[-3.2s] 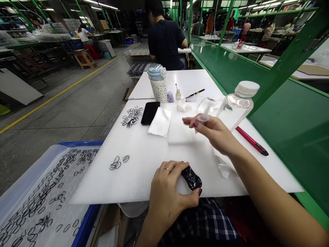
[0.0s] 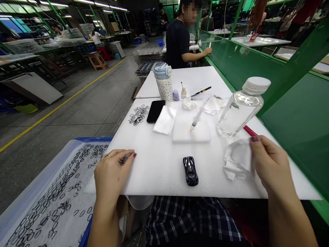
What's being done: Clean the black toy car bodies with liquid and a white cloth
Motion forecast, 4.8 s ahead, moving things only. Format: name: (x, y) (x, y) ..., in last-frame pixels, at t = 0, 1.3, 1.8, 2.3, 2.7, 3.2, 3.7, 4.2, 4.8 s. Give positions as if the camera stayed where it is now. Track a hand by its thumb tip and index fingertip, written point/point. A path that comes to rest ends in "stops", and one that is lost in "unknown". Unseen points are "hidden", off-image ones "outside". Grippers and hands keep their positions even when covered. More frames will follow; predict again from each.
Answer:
white wiping cloth: (238, 160) (243, 179) (230, 172) (217, 167) (184, 163) (192, 169) (206, 167) (202, 170) (203, 171)
small black-rimmed clear oval piece: (126, 158) (157, 159) (167, 160) (181, 162) (180, 165) (187, 166) (182, 174) hidden hidden
left hand: (131, 154)/(133, 152) (158, 160)/(158, 158) unknown
right hand: (250, 138)/(250, 150) (240, 155)/(240, 164) unknown

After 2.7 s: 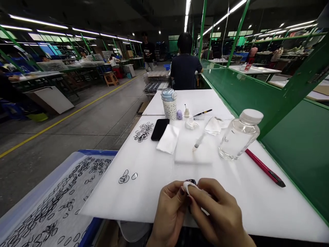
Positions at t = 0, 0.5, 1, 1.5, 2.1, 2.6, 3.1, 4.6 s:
black toy car body: (191, 185) (191, 185) (191, 185) (195, 196) stops
white wiping cloth: (189, 187) (197, 194) (211, 193) (207, 197) (207, 196) (207, 195) (212, 193) (233, 181)
small black-rimmed clear oval piece: (184, 189) (192, 190) (186, 199) hidden hidden hidden hidden hidden
left hand: (190, 190)/(188, 186) (190, 191)/(189, 186) (190, 204)/(191, 198) (190, 202)/(196, 189) (191, 203)/(196, 191) (190, 201)/(197, 190) (189, 212)/(205, 188) (193, 203)/(198, 191)
right hand: (199, 199)/(189, 189) (205, 202)/(195, 195) (217, 200)/(210, 196) (204, 196)/(203, 204) (203, 196)/(202, 200) (202, 197)/(201, 200) (212, 196)/(207, 195) (210, 206)/(204, 198)

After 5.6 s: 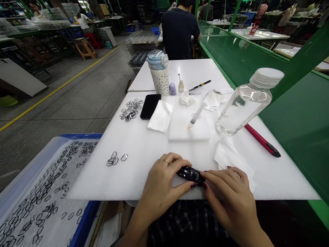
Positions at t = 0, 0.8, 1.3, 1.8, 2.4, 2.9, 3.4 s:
left hand: (191, 181)/(192, 168) (189, 175)/(193, 166) (190, 173)/(194, 165) (189, 174)/(193, 166) (188, 178)/(192, 168) (188, 178)/(192, 167) (188, 176)/(190, 158)
right hand: (210, 183)/(203, 175) (211, 184)/(204, 175) (202, 181)/(199, 174) (202, 182)/(198, 177) (204, 182)/(198, 178) (203, 183)/(198, 177) (194, 179)/(189, 159)

